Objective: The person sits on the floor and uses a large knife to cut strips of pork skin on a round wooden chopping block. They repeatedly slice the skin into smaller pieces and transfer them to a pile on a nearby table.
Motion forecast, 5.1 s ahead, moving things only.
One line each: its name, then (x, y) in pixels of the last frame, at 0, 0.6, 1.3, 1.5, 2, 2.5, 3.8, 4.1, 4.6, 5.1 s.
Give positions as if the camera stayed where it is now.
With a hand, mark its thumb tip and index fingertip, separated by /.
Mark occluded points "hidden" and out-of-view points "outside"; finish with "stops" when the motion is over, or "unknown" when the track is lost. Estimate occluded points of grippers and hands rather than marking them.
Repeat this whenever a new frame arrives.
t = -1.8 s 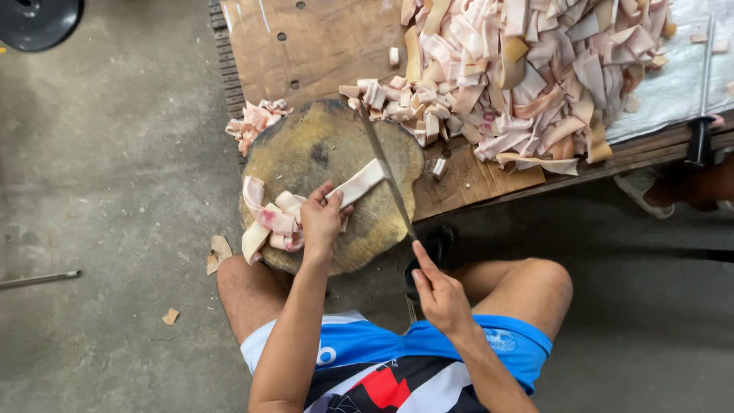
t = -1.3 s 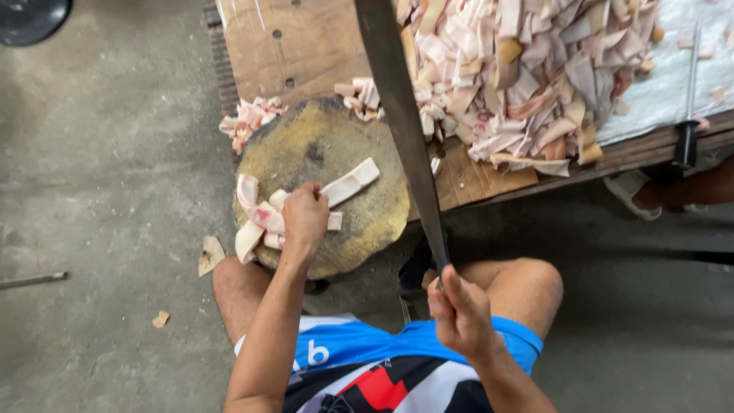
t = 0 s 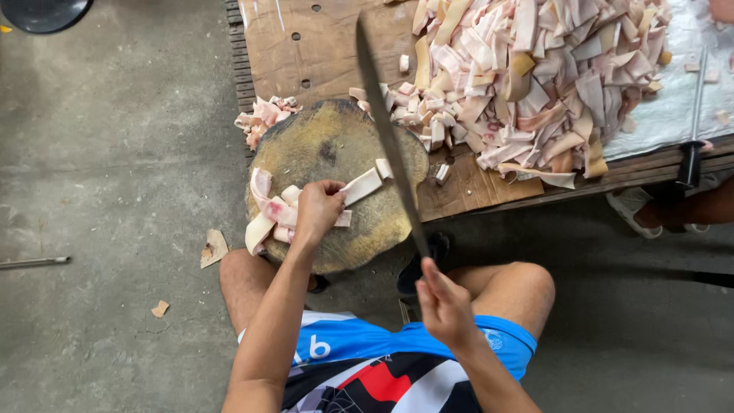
large knife: (398, 170) (389, 178) (371, 212) (384, 211) (479, 201) (412, 221) (416, 213) stops
wide white pork skin strip: (359, 187) (359, 188) (359, 188) (359, 184) (397, 115) hidden hidden hidden hidden hidden
narrow pink pork skin strip: (260, 186) (260, 186) (260, 186) (260, 186) (260, 186) (271, 190) (354, 202) (350, 203) (349, 220) (351, 199)
left hand: (343, 193)/(344, 188) (344, 192)/(342, 185) (342, 191)/(334, 182) (349, 193)/(338, 182) (414, 128)/(399, 106) (272, 188)/(267, 183) (347, 201)/(344, 189) (333, 193)/(338, 189) (340, 218)/(335, 211) (331, 171)/(334, 143)
right hand: (421, 284)/(429, 258) (414, 288)/(420, 262) (396, 284)/(394, 253) (410, 286)/(410, 254) (470, 290)/(484, 256) (423, 286)/(427, 254) (423, 280)/(430, 249) stops

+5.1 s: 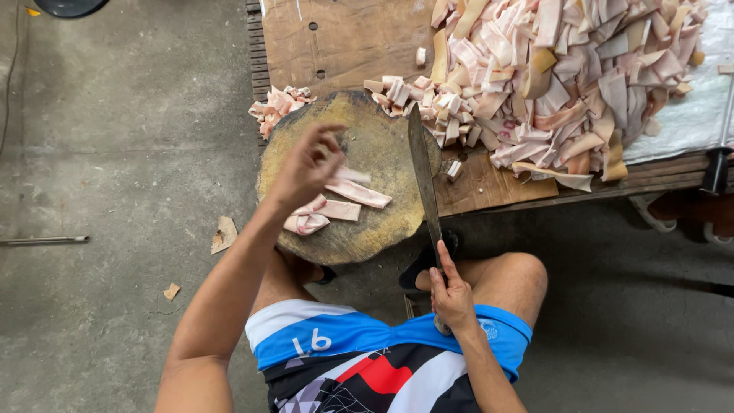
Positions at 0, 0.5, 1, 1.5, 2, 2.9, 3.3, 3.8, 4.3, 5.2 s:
large knife: (428, 203) (423, 203) (446, 198) (401, 196) (404, 190) (424, 146) (412, 177) (392, 190) (381, 202) (419, 207)
narrow pink pork skin strip: (359, 193) (359, 193) (383, 172) (371, 186) (372, 182) (375, 182) (370, 183) (367, 184) (365, 179) hidden
long straight pink pork skin strip: (343, 172) (294, 146) (294, 146) (294, 146) (294, 146) (294, 146) (294, 146) (294, 146) (294, 146) (307, 154)
left hand: (341, 160)/(344, 132) (339, 187)/(330, 166) (384, 169)/(389, 163) (348, 194)/(349, 193) (341, 196)/(342, 191) (350, 188)/(351, 185) (349, 186)/(346, 183) (350, 187)/(346, 188) (352, 181)/(348, 180) (292, 144)/(276, 137)
right hand: (431, 273)/(441, 242) (434, 287)/(440, 255) (447, 285)/(458, 251) (415, 272)/(419, 240) (421, 268)/(425, 236) (436, 290)/(452, 263) (430, 268)/(435, 235) (413, 270)/(414, 240) (405, 279)/(407, 248) (428, 279)/(436, 248)

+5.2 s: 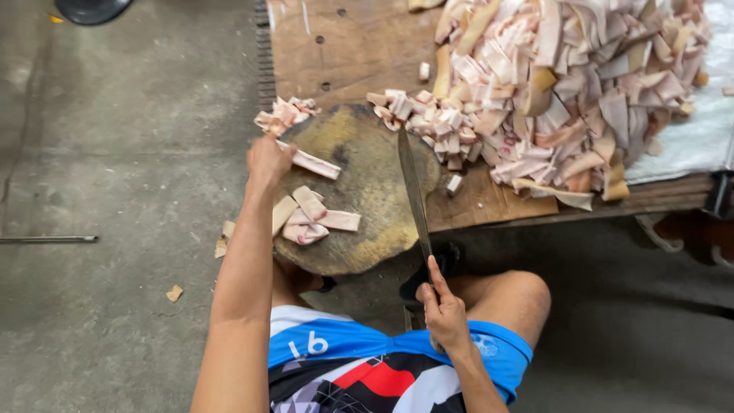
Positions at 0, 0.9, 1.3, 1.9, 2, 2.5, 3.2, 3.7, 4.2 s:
large knife: (417, 216) (415, 201) (407, 187) (420, 183) (424, 159) (426, 165) (390, 190) (407, 185) (475, 192)
long straight pink pork skin strip: (307, 161) (372, 204) (369, 202) (376, 204) (377, 194) (375, 196) (375, 195) (373, 195) (400, 174)
left hand: (293, 150)/(278, 143) (343, 208)/(343, 201) (343, 210)/(341, 202) (349, 201)/(347, 193) (349, 204)/(348, 197) (354, 201)/(356, 194) (356, 194)/(353, 190) (355, 194)/(349, 188) (404, 192)/(391, 172)
right hand: (425, 288)/(433, 257) (431, 298)/(438, 265) (429, 289)/(436, 255) (437, 295)/(445, 262) (436, 297)/(450, 267) (438, 285)/(448, 253) (409, 289)/(414, 262) (415, 302)/(428, 275) (464, 293)/(483, 258)

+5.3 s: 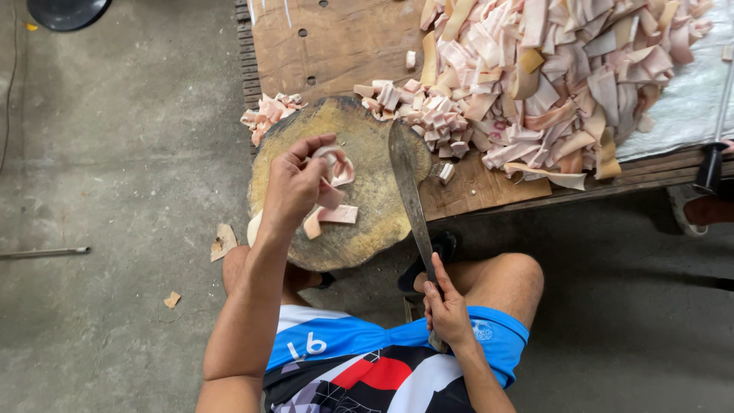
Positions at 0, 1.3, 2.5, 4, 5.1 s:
large knife: (416, 218) (385, 208) (384, 205) (390, 155) (436, 213)
short flat pinkish pork skin strip: (336, 213) (356, 195) (356, 196) (351, 191) (381, 131)
bent pork skin strip with red stain: (333, 172) (294, 125) stops
left hand: (323, 159)/(331, 139) (345, 203)/(350, 207) (338, 202)/(339, 199) (342, 200)/(336, 193) (350, 155)/(343, 135)
right hand: (426, 286)/(435, 255) (404, 285)/(405, 252) (408, 283)/(407, 254) (420, 290)/(430, 255) (443, 302)/(449, 268)

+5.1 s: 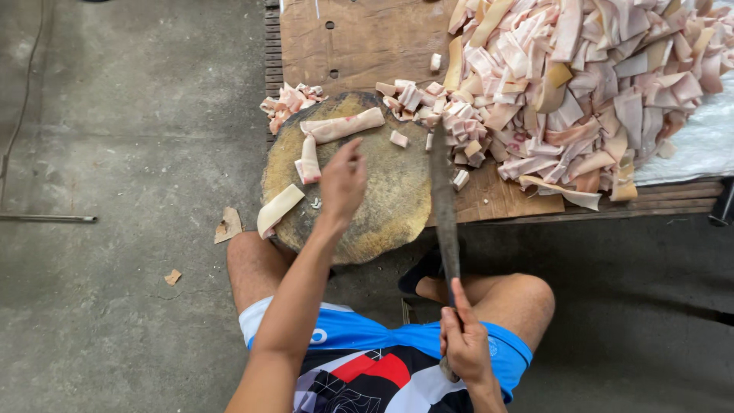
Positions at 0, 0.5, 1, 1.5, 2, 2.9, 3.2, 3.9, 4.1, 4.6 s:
large knife: (445, 224) (462, 190) (427, 220) (409, 204) (412, 213) (420, 163) (386, 216) (391, 207) (451, 190) (489, 213)
cream-colored pork skin strip: (279, 208) (287, 211) (382, 211) (386, 205) (384, 210) (370, 210) (370, 205) (359, 201) (370, 209) hidden
left hand: (365, 159)/(360, 139) (278, 227)/(271, 213) (362, 214)/(363, 204) (358, 211)/(357, 205) (354, 208)/(355, 204) (354, 207)/(353, 202) (356, 210)/(355, 205) (356, 210)/(355, 204) (386, 220)/(367, 191) (394, 127)/(393, 100)
right hand: (445, 314)/(454, 280) (466, 253)/(477, 223) (433, 289)/(442, 257) (424, 285)/(431, 254) (421, 283)/(429, 252) (433, 309)/(451, 281) (401, 283)/(403, 252) (415, 283)/(416, 251) (449, 289)/(464, 252) (475, 298)/(496, 265)

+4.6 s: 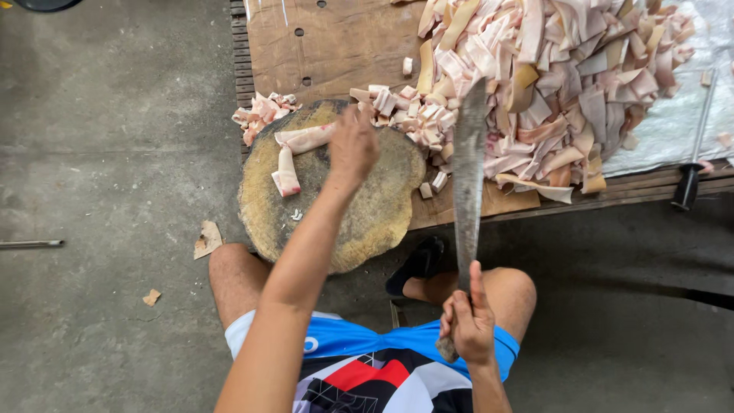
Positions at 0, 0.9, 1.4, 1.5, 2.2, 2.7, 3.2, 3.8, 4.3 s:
large knife: (467, 212) (409, 225) (412, 226) (415, 223) (387, 213) (360, 205) (377, 210) (400, 224) (393, 230)
bent pork skin strip with red stain: (295, 141) (343, 79) (313, 190) (310, 194) (300, 189) (309, 207) (277, 268) (265, 153) (263, 161)
left hand: (368, 131)/(366, 104) (357, 81)/(366, 88) (274, 228)/(286, 228) (281, 236)/(283, 235) (291, 180)/(287, 180) (327, 221)/(308, 222) (291, 268)/(303, 275) (295, 192)/(286, 177) (319, 170)/(326, 187)
right hand: (457, 297)/(476, 264) (417, 282)/(425, 253) (420, 286)/(430, 255) (425, 286)/(434, 255) (401, 286)/(408, 251) (384, 279)/(385, 249) (390, 280)/(396, 247) (407, 279)/(415, 251) (404, 282)/(409, 254)

